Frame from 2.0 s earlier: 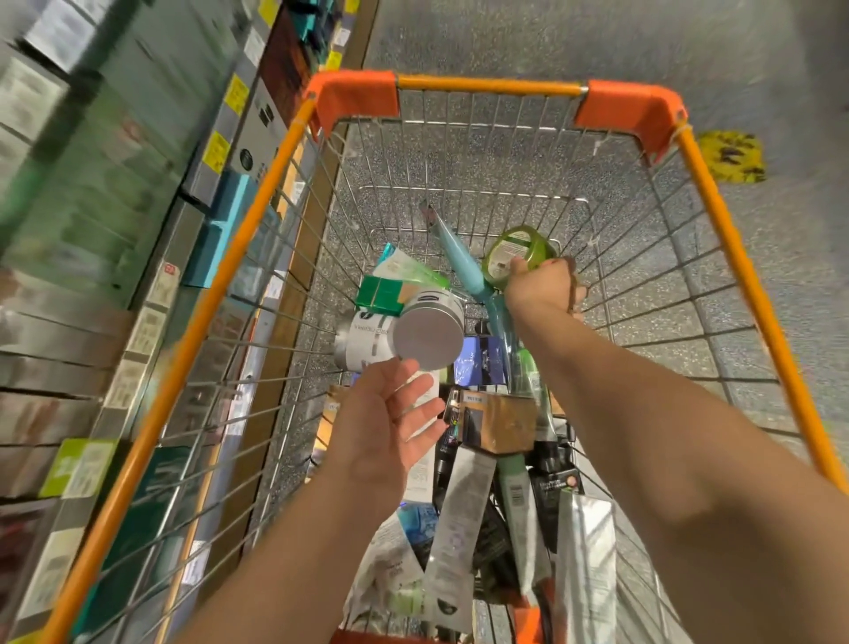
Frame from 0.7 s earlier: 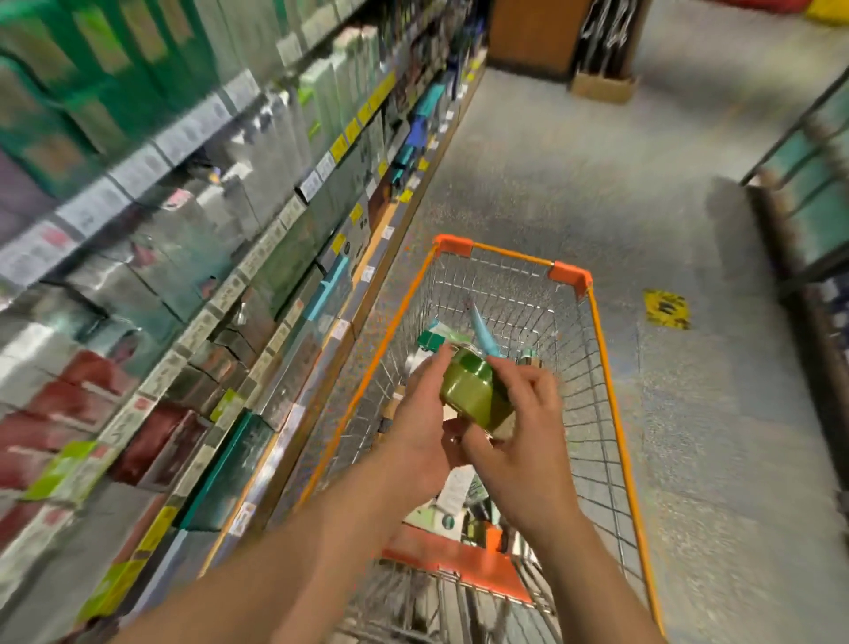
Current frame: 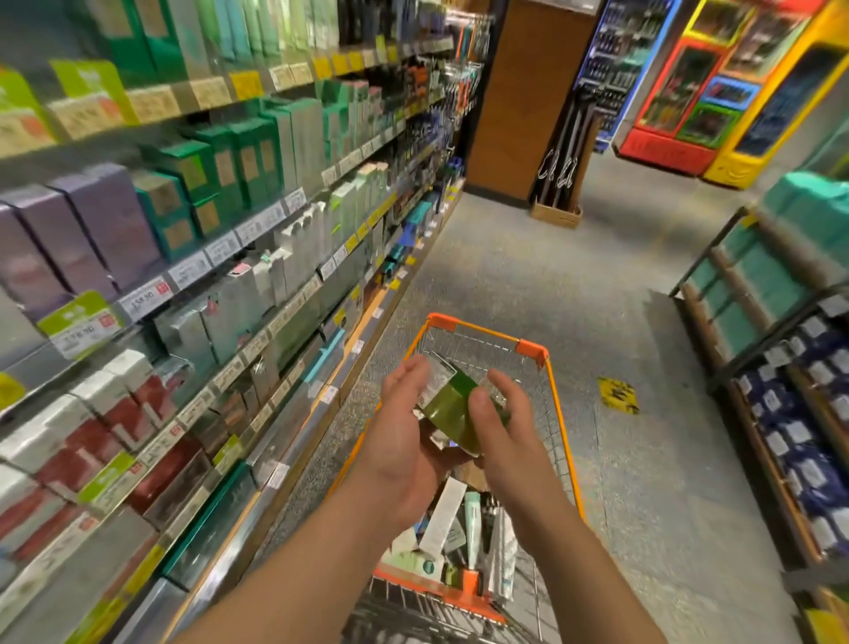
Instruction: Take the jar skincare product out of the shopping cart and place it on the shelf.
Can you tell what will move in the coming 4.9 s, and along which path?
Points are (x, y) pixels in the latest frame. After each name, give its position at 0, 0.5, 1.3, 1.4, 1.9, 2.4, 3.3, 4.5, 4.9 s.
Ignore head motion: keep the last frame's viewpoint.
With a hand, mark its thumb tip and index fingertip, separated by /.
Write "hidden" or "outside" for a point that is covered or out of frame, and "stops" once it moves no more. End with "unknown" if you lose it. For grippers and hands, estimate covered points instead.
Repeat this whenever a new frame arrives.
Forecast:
green gel jar: (459, 409) (463, 407) outside outside hidden hidden hidden hidden hidden
left hand: (430, 364)/(442, 368) (454, 386)/(421, 357) outside unknown
right hand: (475, 394)/(480, 359) (506, 413)/(491, 354) outside unknown

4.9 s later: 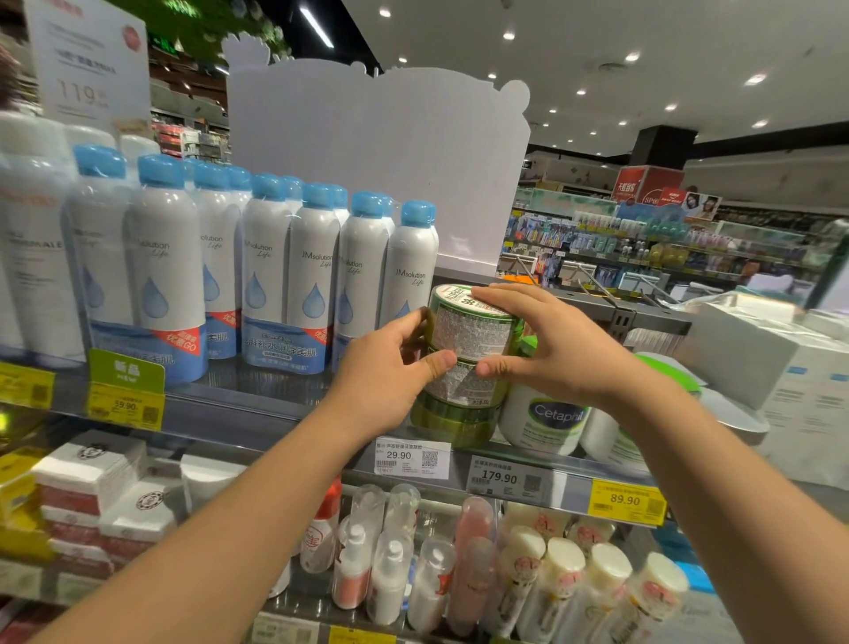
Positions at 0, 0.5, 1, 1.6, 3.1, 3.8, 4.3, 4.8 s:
left hand: (450, 354)/(444, 310) (445, 369)/(418, 313) (448, 396)/(421, 336) outside/(673, 580) unknown
right hand: (475, 365)/(471, 287) (491, 340)/(499, 283) (506, 385)/(514, 326) outside unknown

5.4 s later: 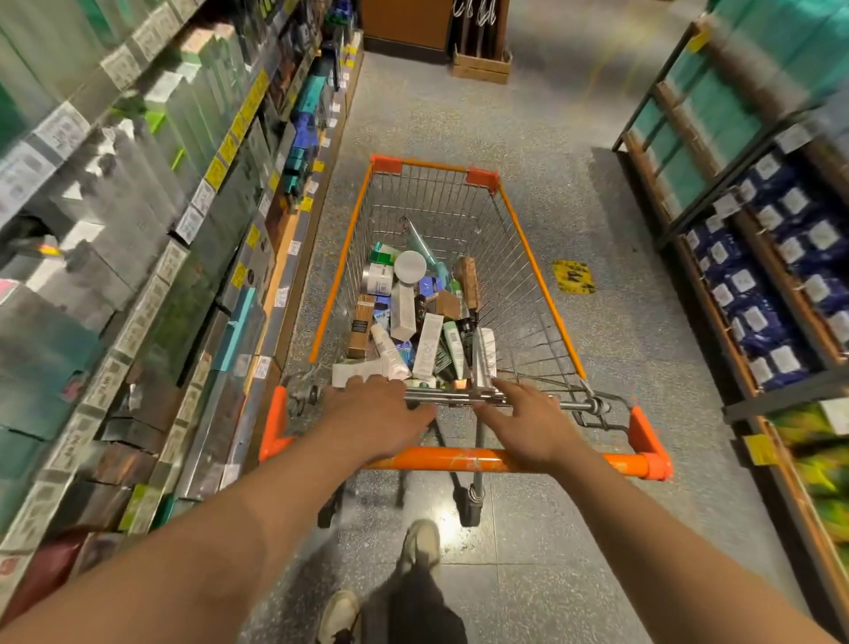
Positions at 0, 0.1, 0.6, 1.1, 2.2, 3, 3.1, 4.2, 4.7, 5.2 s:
white Vaseline jar with silver lid: (410, 267) (410, 267) (410, 267) (410, 267) (404, 275) (410, 275) (412, 267) (204, 185) outside hidden
left hand: (436, 403)/(401, 380) (437, 379)/(401, 365) (432, 292)/(428, 313) (407, 277)/(418, 290) (399, 293)/(402, 304) (397, 278)/(404, 277) (391, 250)/(396, 254) (252, 140)/(126, 97) unknown
right hand: (476, 399)/(491, 376) (482, 382)/(499, 368) (474, 297)/(477, 297) (429, 262)/(434, 271) (409, 270)/(415, 258) (410, 257)/(421, 257) (417, 247)/(425, 252) (228, 95)/(157, 144) outside unknown

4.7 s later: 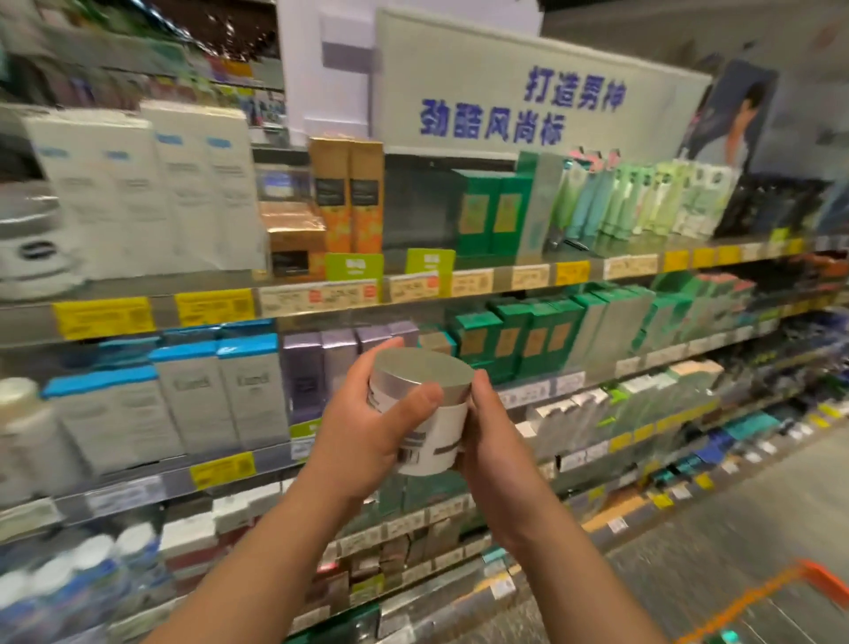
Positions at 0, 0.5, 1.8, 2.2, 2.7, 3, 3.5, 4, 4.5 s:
white Vaseline jar with silver lid: (419, 410) (222, 357) outside outside outside (5, 146) stops
left hand: (434, 393)/(404, 340) (167, 292)/(228, 297) outside outside outside (8, 150)/outside outside/(1, 138) outside/(3, 136) outside
right hand: (469, 371)/(422, 372) (239, 317)/(249, 295) outside outside outside outside outside outside outside

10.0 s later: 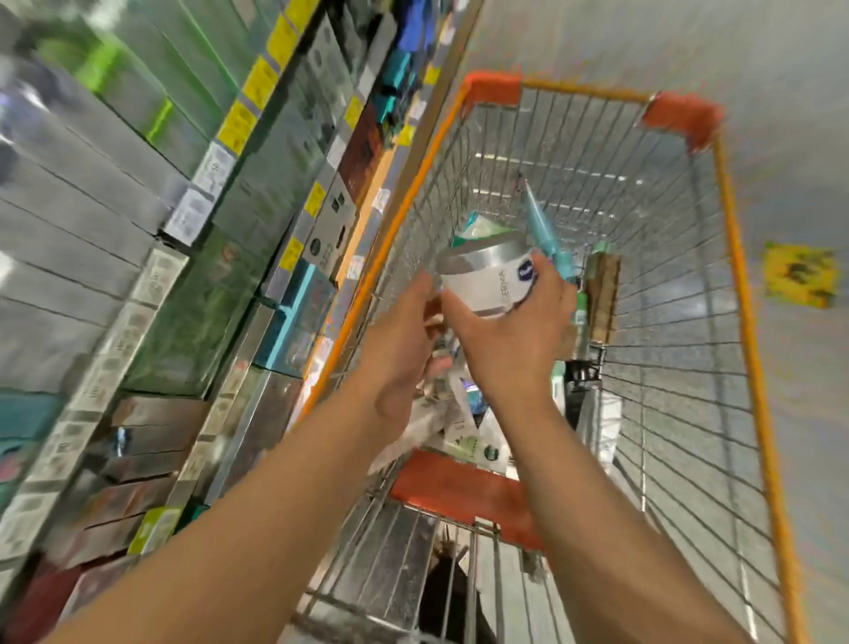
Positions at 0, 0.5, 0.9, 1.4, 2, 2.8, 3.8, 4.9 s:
white Vaseline jar with silver lid: (487, 275) (174, 270) hidden hidden hidden hidden hidden hidden
left hand: (431, 274)/(465, 293) outside/(124, 66) unknown
right hand: (441, 289)/(521, 254) (80, 366)/(388, 98) unknown

